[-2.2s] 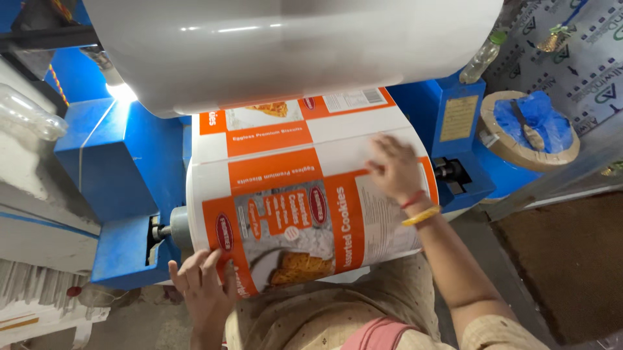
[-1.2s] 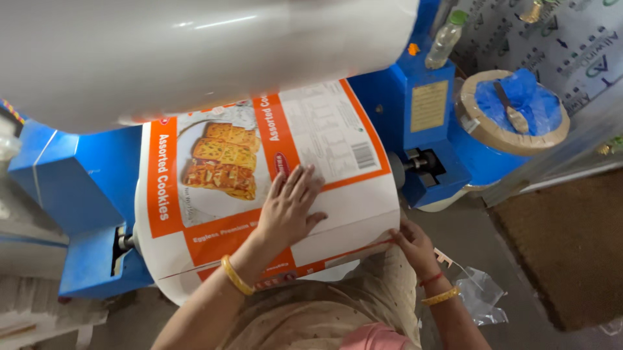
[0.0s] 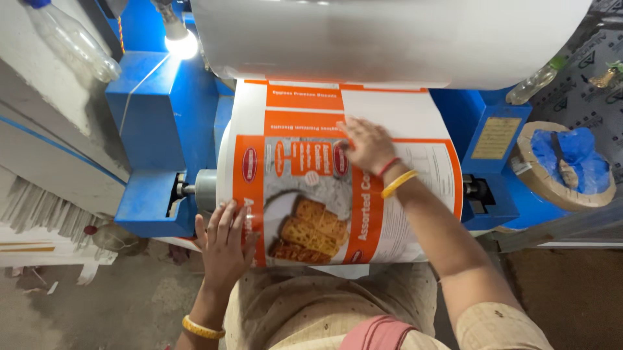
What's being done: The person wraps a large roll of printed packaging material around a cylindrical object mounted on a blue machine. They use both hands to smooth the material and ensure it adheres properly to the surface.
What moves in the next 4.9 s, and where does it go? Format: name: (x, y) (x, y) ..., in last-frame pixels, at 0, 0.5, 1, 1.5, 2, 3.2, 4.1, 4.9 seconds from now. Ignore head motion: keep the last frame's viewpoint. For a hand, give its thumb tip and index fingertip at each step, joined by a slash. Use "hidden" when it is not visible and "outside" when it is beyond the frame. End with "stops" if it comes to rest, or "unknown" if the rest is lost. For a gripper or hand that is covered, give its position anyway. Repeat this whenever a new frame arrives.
roll of orange and white printed cookie packaging: (339, 177) (334, 179) (334, 179) (334, 182) (339, 177) (330, 181) (334, 179) (325, 177)
left hand: (255, 229)/(242, 208) (299, 219)/(293, 196) (340, 161)/(324, 125) (255, 184)/(233, 154) (255, 226)/(239, 204) (358, 196)/(353, 157) (257, 224)/(241, 197) (303, 227)/(301, 209)
right hand: (336, 144)/(341, 123) (410, 160)/(421, 140) (411, 206)/(427, 181) (404, 215)/(419, 188) (294, 220)/(286, 186) (430, 211)/(444, 194) (291, 219)/(287, 184) (404, 169)/(417, 147)

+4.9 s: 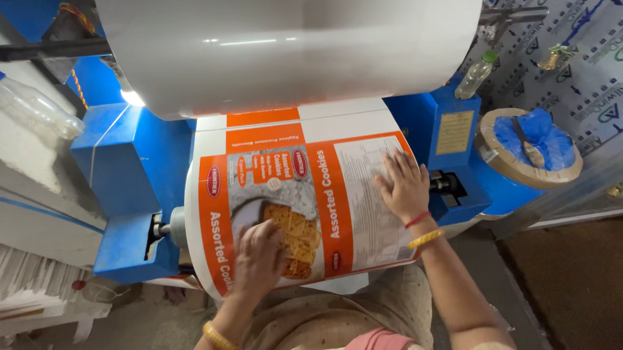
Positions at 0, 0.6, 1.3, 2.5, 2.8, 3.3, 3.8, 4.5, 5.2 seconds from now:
left hand: (285, 249)/(280, 231) (303, 197)/(294, 166) (250, 252)/(230, 227) (332, 239)/(329, 214) (316, 203)/(306, 173) (244, 222)/(229, 198) (251, 268)/(235, 246) (332, 238)/(324, 205) (243, 188)/(217, 166)
right hand: (378, 178)/(386, 155) (387, 238)/(399, 214) (325, 235)/(324, 207) (376, 206)/(386, 179) (378, 231)/(392, 205) (368, 260)/(370, 238) (318, 169)/(322, 147) (347, 221)/(358, 191) (357, 285)/(361, 258)

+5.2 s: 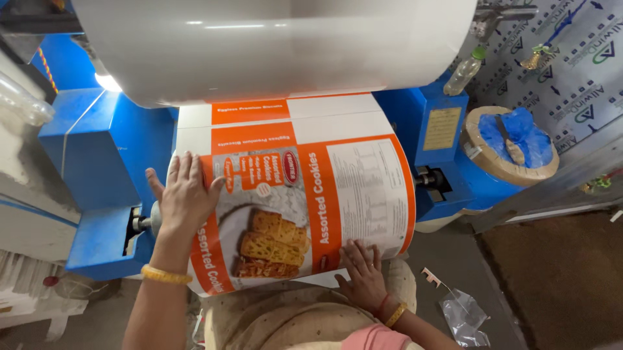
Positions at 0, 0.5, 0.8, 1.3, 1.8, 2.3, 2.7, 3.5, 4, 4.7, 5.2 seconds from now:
roll of orange and white printed cookie packaging: (290, 191) (294, 190) (289, 189) (283, 192) (285, 191) (287, 191) (290, 190) (297, 173) (295, 181) (290, 188) (279, 194)
left hand: (221, 178)/(194, 154) (227, 242)/(195, 213) (225, 271)/(197, 247) (260, 240)/(243, 213) (319, 207)/(315, 173) (214, 190)/(195, 167) (223, 240)/(202, 213) (267, 272)/(260, 248) (357, 220)/(356, 187) (240, 199)/(217, 172) (252, 252)/(228, 228)
right hand: (337, 275)/(342, 248) (298, 212)/(298, 173) (323, 146)/(331, 125) (343, 183)/(353, 156) (349, 232)/(361, 206) (359, 271)/(365, 246) (311, 234)/(308, 204) (353, 187)/(364, 167) (353, 229)/(370, 198) (363, 256)/(370, 223) unknown

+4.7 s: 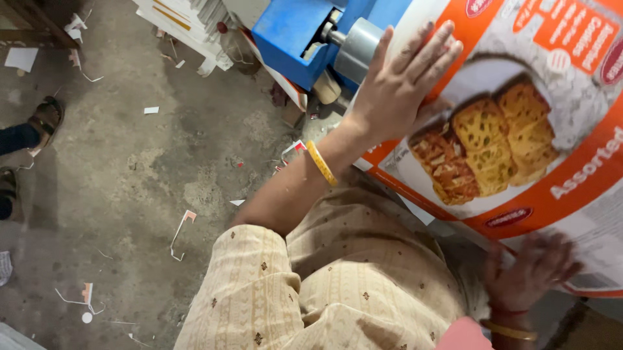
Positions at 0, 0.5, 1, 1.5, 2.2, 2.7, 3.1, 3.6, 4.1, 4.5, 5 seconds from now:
roll of orange and white printed cookie packaging: (506, 126) (502, 128) (495, 125) (498, 118) (509, 110) (506, 119) (505, 126) (508, 113) (517, 113) (508, 112) (506, 113)
left hand: (455, 99)/(459, 44) (407, 158)/(410, 118) (414, 181)/(438, 165) (532, 225)/(583, 196) (446, 97)/(446, 41) (381, 166)/(387, 132) (370, 191)/(390, 177) (519, 228)/(573, 197) (489, 66)/(487, 4) (418, 107)/(416, 55) (369, 157)/(371, 123)

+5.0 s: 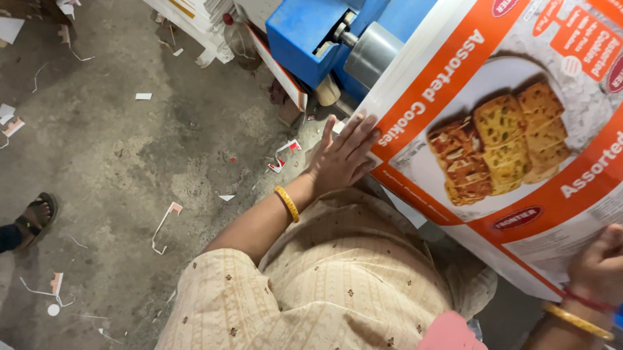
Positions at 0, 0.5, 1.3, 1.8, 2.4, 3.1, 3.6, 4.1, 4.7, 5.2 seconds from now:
roll of orange and white printed cookie packaging: (506, 131) (502, 137) (509, 141) (461, 132) (485, 140) (501, 132) (518, 133) (507, 135) (506, 129) (505, 130)
left hand: (372, 164)/(377, 130) (459, 227)/(488, 222) (473, 97)/(476, 39) (357, 147)/(356, 110) (465, 219)/(495, 208) (408, 120)/(421, 77) (370, 150)/(379, 121) (470, 238)/(508, 215) (444, 103)/(464, 52) (373, 152)/(377, 118)
right hand: (600, 239)/(604, 242) (534, 258)/(590, 251) (540, 259)/(582, 246) (541, 162)/(591, 145) (485, 235)/(531, 230) (472, 238)/(506, 227) (531, 178)/(592, 160) (469, 220)/(514, 207) (453, 235)/(477, 221) (550, 159)/(601, 138)

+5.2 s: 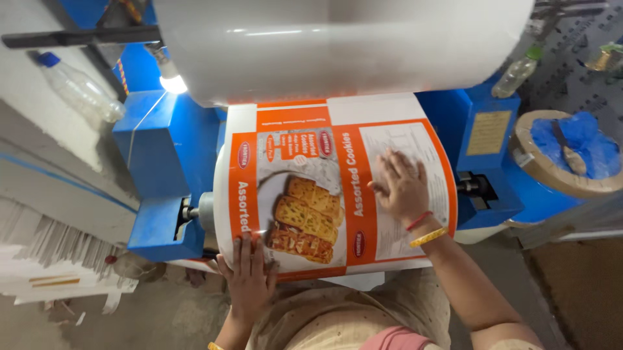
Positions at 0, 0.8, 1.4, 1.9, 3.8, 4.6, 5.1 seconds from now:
left hand: (275, 264)/(258, 241) (427, 229)/(425, 196) (300, 197)/(279, 168) (296, 256)/(283, 231) (303, 256)/(287, 231) (391, 206)/(386, 169) (289, 212)/(270, 186)
right hand: (370, 184)/(380, 156) (396, 252)/(416, 221) (408, 253)/(417, 220) (427, 181)/(427, 177) (430, 205)/(438, 206) (415, 262)/(431, 232) (426, 238)/(437, 214)

